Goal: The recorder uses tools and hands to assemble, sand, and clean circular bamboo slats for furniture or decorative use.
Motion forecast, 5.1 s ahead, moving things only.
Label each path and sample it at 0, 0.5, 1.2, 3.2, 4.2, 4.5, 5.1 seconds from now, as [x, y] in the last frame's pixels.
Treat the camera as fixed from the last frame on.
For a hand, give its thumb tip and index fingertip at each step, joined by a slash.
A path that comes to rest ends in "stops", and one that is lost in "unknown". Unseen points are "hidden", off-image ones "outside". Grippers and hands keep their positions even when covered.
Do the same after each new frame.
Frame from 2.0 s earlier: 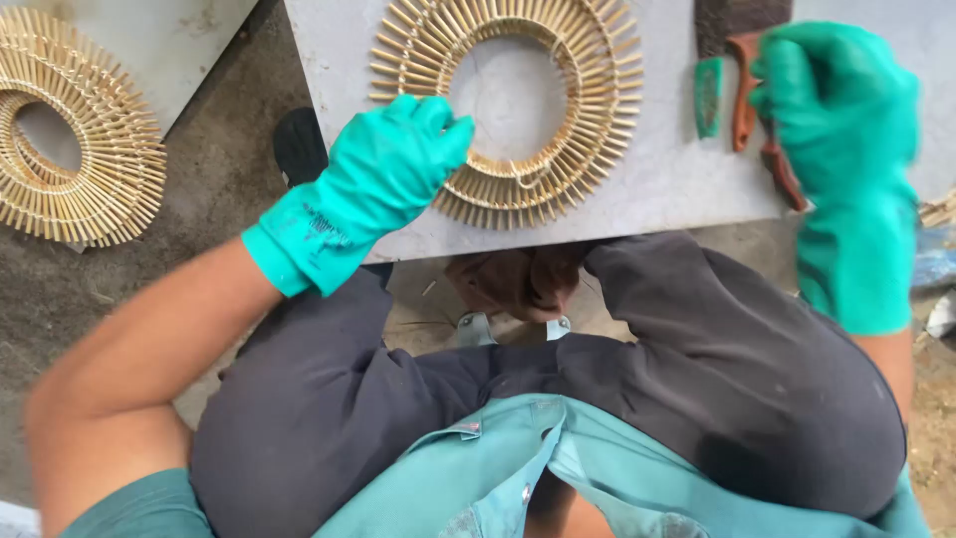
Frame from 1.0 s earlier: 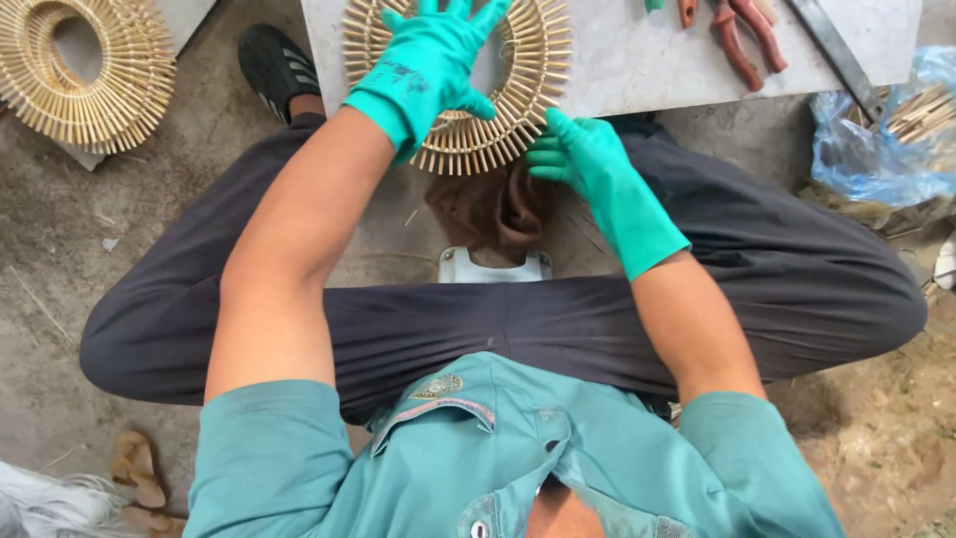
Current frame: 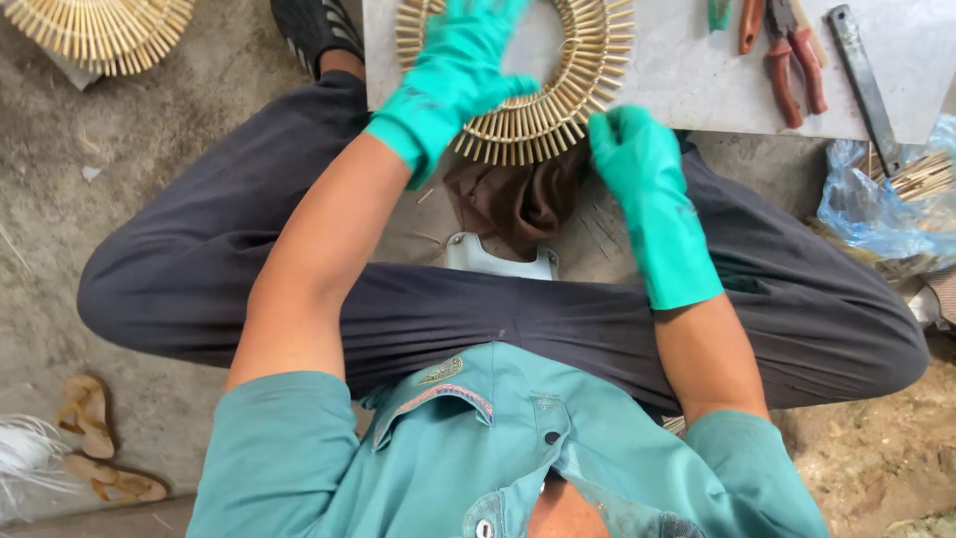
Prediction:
circular bamboo slat ring: [514, 45] [506, 38] [482, 61] [507, 24] [496, 0] stops
left hand: [519, 110]/outside [375, 73]/[361, 64] [340, 36]/[395, 40] [450, 27]/outside [397, 73]/[390, 74] [385, 68]/[384, 74] [370, 64]/[374, 73]
right hand: [590, 124]/[604, 130] [466, 96]/[475, 86] [453, 117]/outside outside [483, 61]/[485, 56] [468, 52]/[482, 51] [474, 67]/[486, 61]

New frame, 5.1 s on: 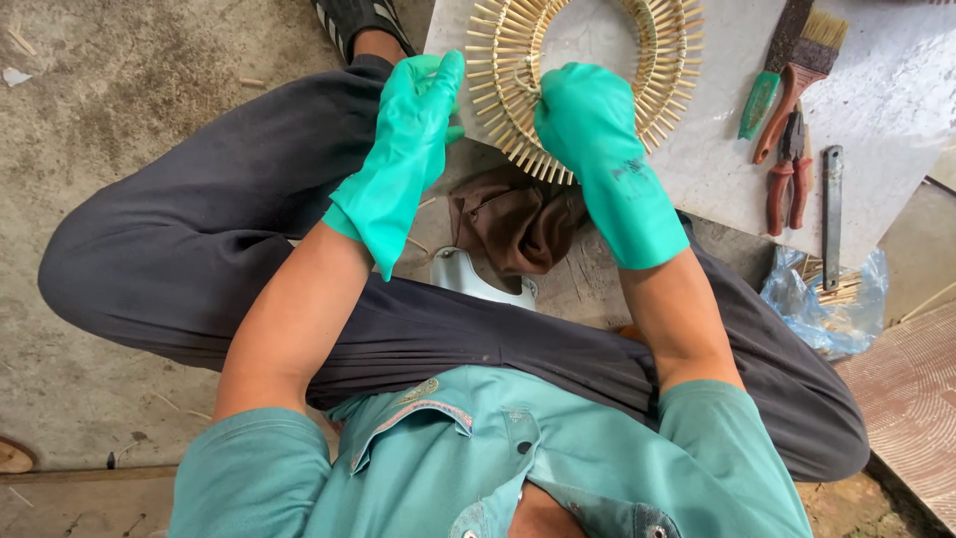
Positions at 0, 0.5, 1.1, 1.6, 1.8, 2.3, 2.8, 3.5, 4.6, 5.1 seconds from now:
circular bamboo slat ring: [586, 54] [578, 58] [571, 59] [581, 75] [587, 79] [600, 78] [591, 72] [600, 55] [571, 71] [565, 71]
left hand: [456, 63]/[444, 67] [452, 55]/[471, 64] [467, 53]/[469, 56] [555, 143]/[558, 138] [550, 151]/[560, 142] [625, 155]/[663, 46] [620, 151]/[656, 44] [467, 42]/[430, 20] [480, 9]/[506, 16] [524, 59]/[511, 24]
right hand: [545, 102]/[559, 101] [530, 99]/outside [520, 103]/outside [700, 99]/[722, 92] [727, 87]/[739, 86] [713, 81]/[700, 80] [703, 77]/[696, 74] [555, 96]/[563, 96] [521, 130]/outside [618, 72]/[637, 76]

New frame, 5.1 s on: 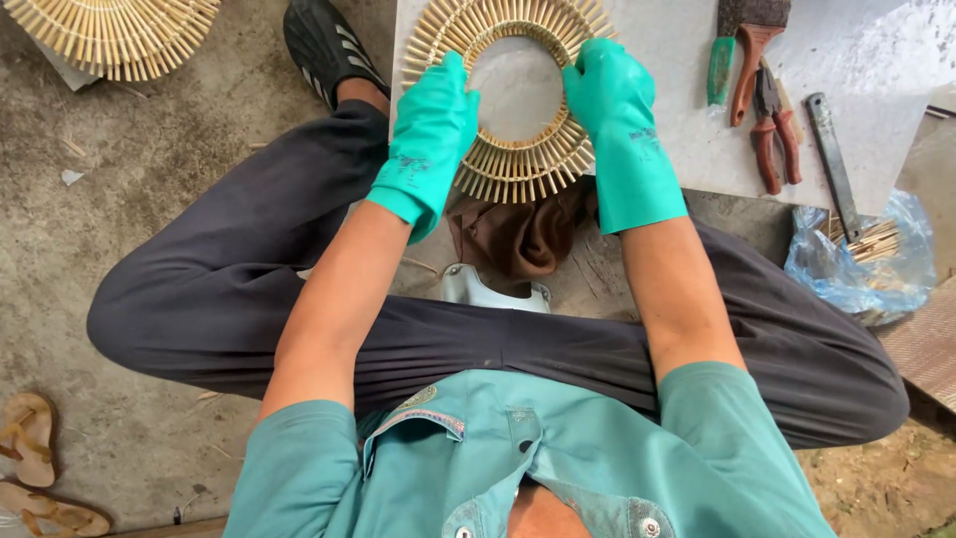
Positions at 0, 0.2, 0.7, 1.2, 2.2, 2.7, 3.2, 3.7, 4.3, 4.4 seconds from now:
circular bamboo slat ring: [514, 87] [513, 92] [520, 86] [544, 75] [533, 133] [526, 134] [518, 124] [518, 129] outside outside
left hand: [472, 86]/[453, 59] [458, 81]/[456, 68] [489, 97]/[482, 62] [511, 119]/[519, 112] [389, 130]/[405, 105] [397, 129]/[399, 105] [392, 118]/[397, 98] [397, 116]/[412, 101] [327, 84]/[356, 81] [318, 85]/[348, 82]
right hand: [565, 75]/[585, 74] [570, 75]/[582, 79] [580, 69]/[592, 74] [705, 99]/[700, 93] [647, 135]/[636, 118] [640, 134]/[626, 121] [632, 134]/[621, 121] [623, 131]/[612, 119] [753, 50]/[734, 28] [797, 15]/outside

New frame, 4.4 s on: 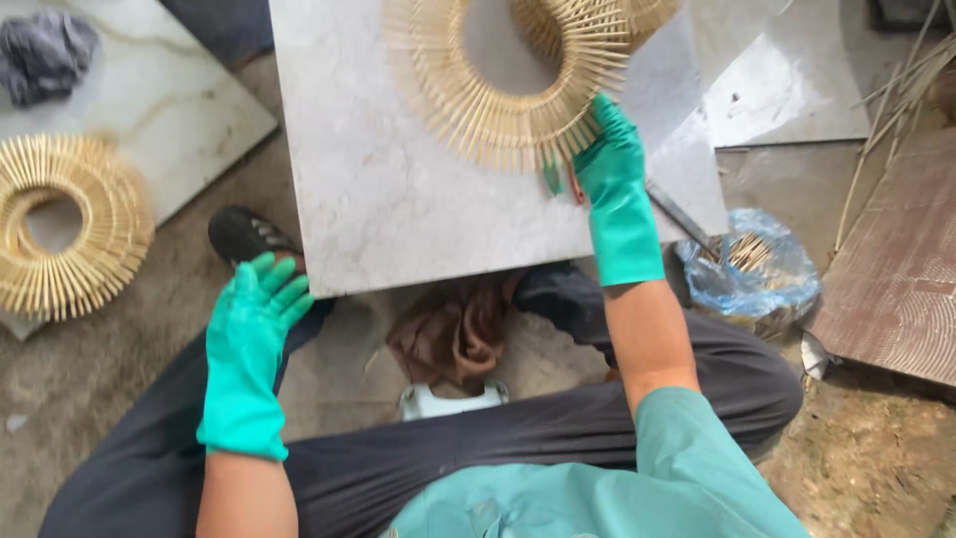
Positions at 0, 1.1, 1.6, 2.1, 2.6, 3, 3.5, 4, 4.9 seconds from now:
circular bamboo slat ring: [511, 45] outside hidden hidden hidden hidden hidden hidden hidden
circular bamboo slat ring: [48, 224] [48, 224] [56, 270] [79, 301] [400, 267] [426, 275] [404, 303] [404, 292] [413, 300]
left hand: [241, 273]/[271, 260] [220, 263]/[226, 254] [128, 262]/[64, 252] [150, 266]/[77, 248] [442, 320]/[446, 278] [459, 325]/[451, 294] [429, 342]/[422, 322] [437, 336]/[432, 305] [427, 341]/[436, 312]
right hand: [594, 103]/[573, 90] outside/[724, 4] [672, 48]/[652, 59] [604, 323]/[598, 308] [511, 287]/[495, 293] [512, 310]/[503, 314] [474, 336]/[470, 337] [475, 325]/[467, 327] [472, 327]/[468, 333]

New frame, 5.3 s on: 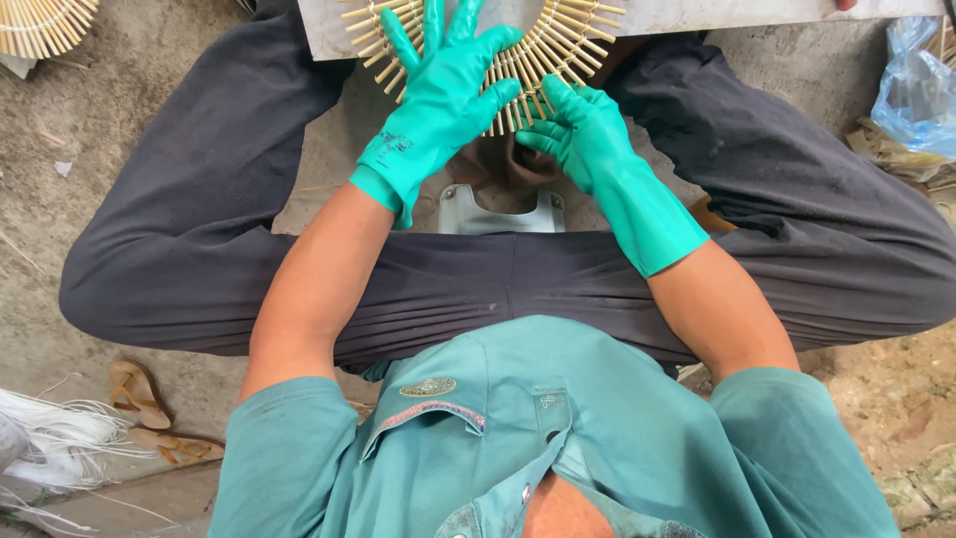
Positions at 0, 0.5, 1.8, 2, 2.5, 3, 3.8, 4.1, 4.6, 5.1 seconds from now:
left hand: [514, 88]/[514, 37] [510, 84]/[515, 45] [510, 77]/[522, 23] [501, 79]/[515, 29] [513, 80]/[518, 25] [516, 75]/[527, 19] [507, 70]/[513, 34] [506, 76]/[505, 38] [510, 72]/[513, 27] [511, 71]/[515, 22]
right hand: [555, 79]/[543, 83] [546, 103]/[538, 103] [554, 97]/[545, 98] [550, 100]/[540, 104] [561, 87]/[551, 89] [561, 88]/[558, 91] [539, 109]/[534, 110] [551, 102]/[545, 104] stops

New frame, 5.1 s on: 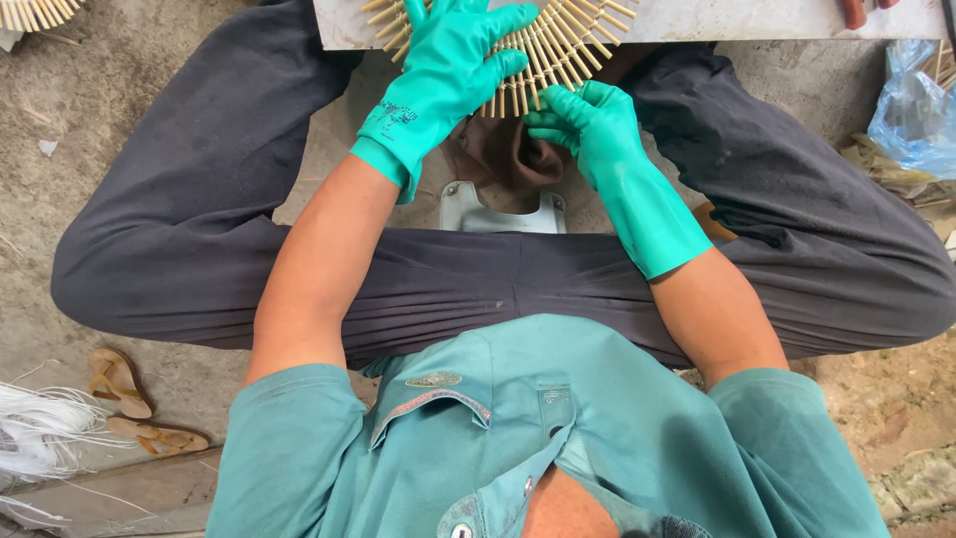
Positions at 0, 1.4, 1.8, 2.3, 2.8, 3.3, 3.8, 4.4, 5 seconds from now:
circular bamboo slat ring: [499, 15] [507, 9] [491, 9] [495, 7] [490, 4] [496, 7] [494, 6] outside outside
left hand: [521, 57]/[529, 8] [523, 72]/[529, 15] [510, 74]/[522, 11] [513, 73]/[511, 23] [519, 67]/[517, 1] [521, 73]/[528, 3] [507, 77]/[522, 12] [508, 77]/[516, 18] [513, 79]/[522, 21]

